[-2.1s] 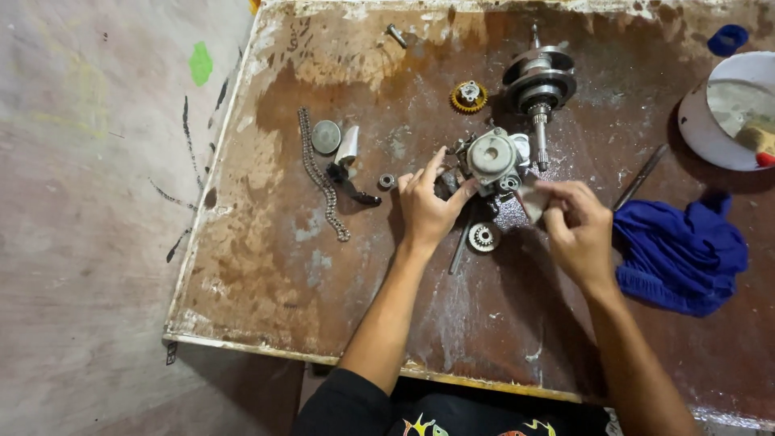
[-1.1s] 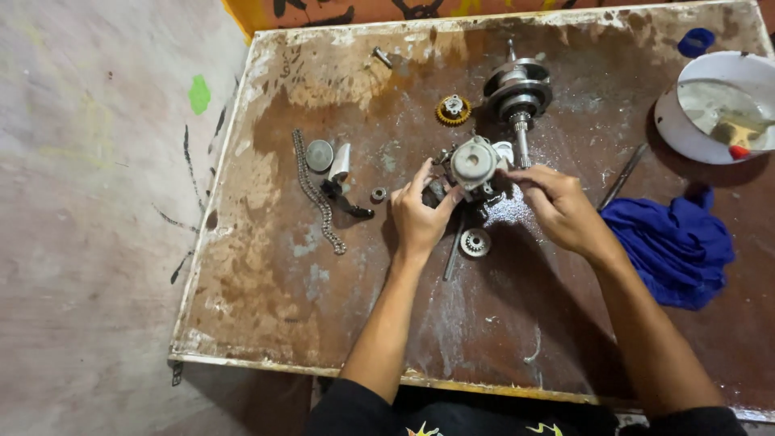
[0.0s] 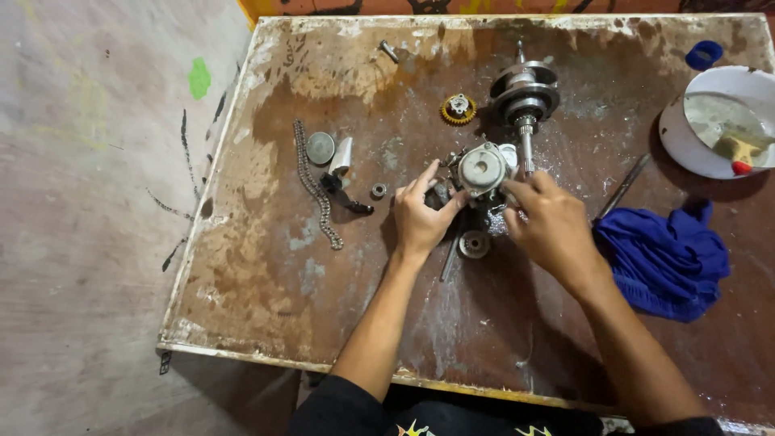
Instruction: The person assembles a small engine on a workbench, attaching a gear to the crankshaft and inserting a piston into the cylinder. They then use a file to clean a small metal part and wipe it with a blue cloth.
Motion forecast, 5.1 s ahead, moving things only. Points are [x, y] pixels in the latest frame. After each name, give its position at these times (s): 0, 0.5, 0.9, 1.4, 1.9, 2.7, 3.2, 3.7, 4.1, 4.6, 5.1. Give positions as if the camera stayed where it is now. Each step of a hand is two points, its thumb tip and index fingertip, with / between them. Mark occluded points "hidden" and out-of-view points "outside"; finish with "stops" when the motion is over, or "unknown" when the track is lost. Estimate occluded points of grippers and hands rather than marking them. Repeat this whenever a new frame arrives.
grey metal carburetor: [476, 179] [474, 177] [475, 174] [473, 173] [466, 163] [465, 157] [464, 161] [463, 162] [453, 168] stops
folded brown sandpaper: [507, 194] [501, 209] [482, 200] [471, 196] [462, 181] [452, 178] [453, 179] [472, 179] [463, 169] [450, 154] [455, 156]
right hand: [511, 211]/[508, 186] [492, 246]/[483, 218] [487, 234]/[477, 205] [483, 225]/[471, 198] [482, 208]/[466, 179] [468, 208]/[450, 179] [467, 217]/[451, 188] [482, 200]/[476, 184] [464, 157]/[461, 134] [449, 178]/[443, 165] [467, 178]/[456, 165]

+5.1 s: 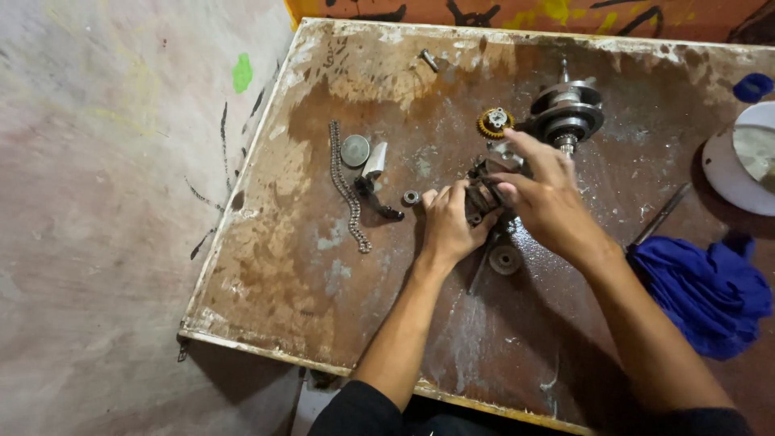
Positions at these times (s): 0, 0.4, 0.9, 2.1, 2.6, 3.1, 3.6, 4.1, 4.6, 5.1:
grey metal carburetor: [489, 187] [501, 177] stops
folded brown sandpaper: [498, 170] hidden hidden [542, 176] [544, 184] [543, 178] [550, 203] [559, 209] [546, 196] [541, 193]
right hand: [508, 193]/[497, 179] [566, 150]/[555, 141] [540, 174]/[539, 160] [545, 196]/[536, 180] [554, 187]/[550, 189] [543, 202]/[536, 185] [536, 220]/[538, 209] [546, 213]/[546, 207] stops

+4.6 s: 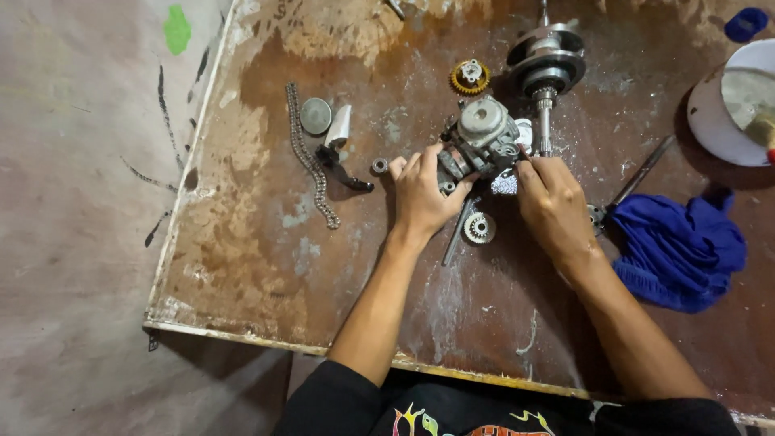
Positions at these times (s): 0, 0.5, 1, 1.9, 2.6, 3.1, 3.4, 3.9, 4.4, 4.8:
folded brown sandpaper: [524, 155] [519, 152] [548, 178] [514, 200] [520, 169] [511, 187] [502, 192] [522, 190] [549, 188] [542, 189]
left hand: [472, 178]/[443, 144] [474, 180]/[445, 147] [476, 178]/[444, 145] [473, 173]/[441, 144] [472, 179]/[442, 145] [475, 178]/[442, 143] [474, 177]/[440, 143] [473, 177]/[442, 143] [504, 200]/[486, 171] [508, 203]/[503, 187]
right hand: [524, 174]/[520, 164] [521, 172]/[520, 162] [525, 181]/[529, 163] [517, 164]/[507, 172] [513, 176]/[513, 170] [502, 197]/[512, 186] [509, 201]/[514, 192] [520, 223]/[518, 207] [530, 197]/[532, 178] [519, 197]/[525, 180]

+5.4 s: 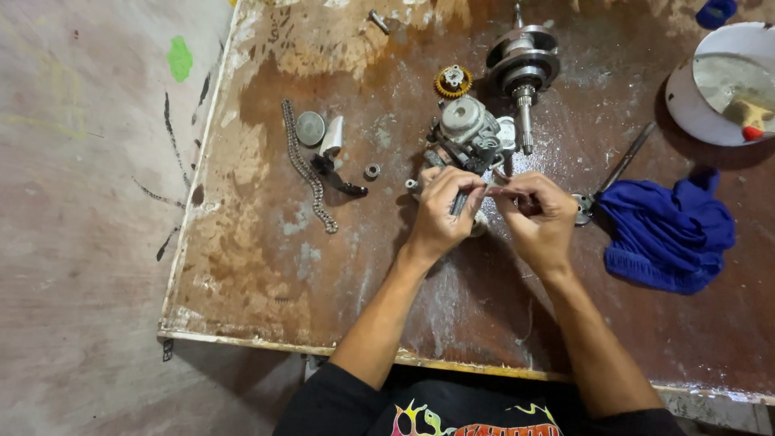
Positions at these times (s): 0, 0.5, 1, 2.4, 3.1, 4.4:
folded brown sandpaper: [512, 187] [671, 78] [511, 170] [631, 309] [633, 297] [549, 281]
short steel bolt: [379, 22] [379, 22] [379, 22] [379, 22] [379, 22] [532, 220]
tiny black clip: [488, 185] [608, 109] stops
left hand: [486, 191]/[483, 186] [459, 171]/[419, 142] [465, 172]/[426, 148] [410, 129]/[394, 114] [354, 43]/[353, 35] [525, 199]/[507, 223]
right hand: [500, 193]/[501, 190] [664, 86]/[660, 76] [506, 184]/[503, 161] [621, 302]/[627, 294] [618, 298]/[626, 281] [544, 221]/[542, 215]

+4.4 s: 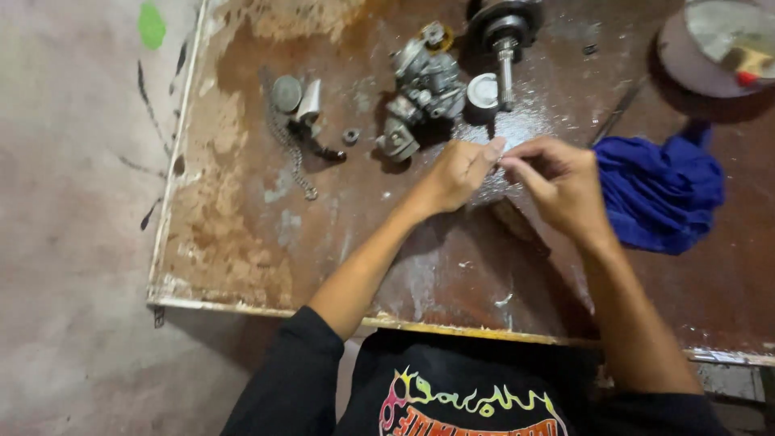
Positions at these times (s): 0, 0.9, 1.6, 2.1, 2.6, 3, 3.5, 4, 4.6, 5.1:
folded brown sandpaper: [516, 224] [498, 221] [476, 160] [515, 128] [461, 162] [490, 142] [497, 124] [472, 145] [483, 141] [508, 109]
thin grey metal rod: hidden [434, 180] [460, 173] [483, 167] [462, 183] [513, 142] [491, 161] [483, 158] [495, 157] [487, 156]
short steel bolt: [498, 160] [531, 146] stops
left hand: [495, 141]/[479, 170] [416, 200]/[410, 200] [464, 181]/[455, 205] [452, 171]/[441, 208] [450, 182]/[440, 205] [462, 170]/[464, 164] [470, 181]/[467, 200] [455, 175]/[461, 201] [474, 185]/[470, 191] [454, 166]/[447, 198]
right hand: [511, 162]/[511, 157] [510, 245]/[517, 222] [500, 193]/[474, 172] [534, 145]/[527, 140] [487, 182]/[473, 168] [505, 150]/[491, 134] [517, 137]/[500, 125] [486, 148]/[475, 141] [493, 154]/[481, 153] [525, 120]/[512, 116]

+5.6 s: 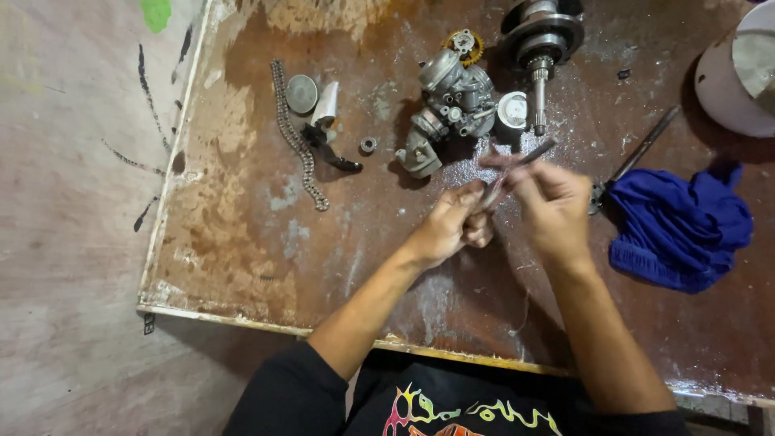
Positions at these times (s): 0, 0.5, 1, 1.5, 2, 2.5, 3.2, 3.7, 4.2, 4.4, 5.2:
folded brown sandpaper: [499, 170] [533, 187] [533, 187] [533, 187] [533, 187] [536, 171] [542, 126] [502, 159] [488, 169] [466, 187] [485, 159]
thin grey metal rod: [515, 168] [495, 188] [446, 206] [484, 200] [526, 194] [493, 161] [507, 177] [512, 169] [479, 192] [481, 185] [482, 198]
left hand: [475, 191]/[479, 212] [463, 181]/[483, 186] [447, 166]/[450, 181] [484, 205]/[496, 227] [492, 212]/[494, 238] [475, 195]/[479, 215] [482, 202]/[480, 221] [485, 201]/[478, 227] [468, 191]/[457, 224] [462, 199]/[445, 227] [466, 202]/[451, 233]
right hand: [515, 167]/[506, 174] [555, 187]/[552, 180] [734, 171]/outside [503, 207]/[498, 198] [567, 158]/[560, 169] [539, 197]/[547, 186] [547, 167]/[524, 146] [516, 181]/[502, 171] [501, 173]/[486, 166] [482, 190]/[473, 188] [505, 187]/[486, 176]

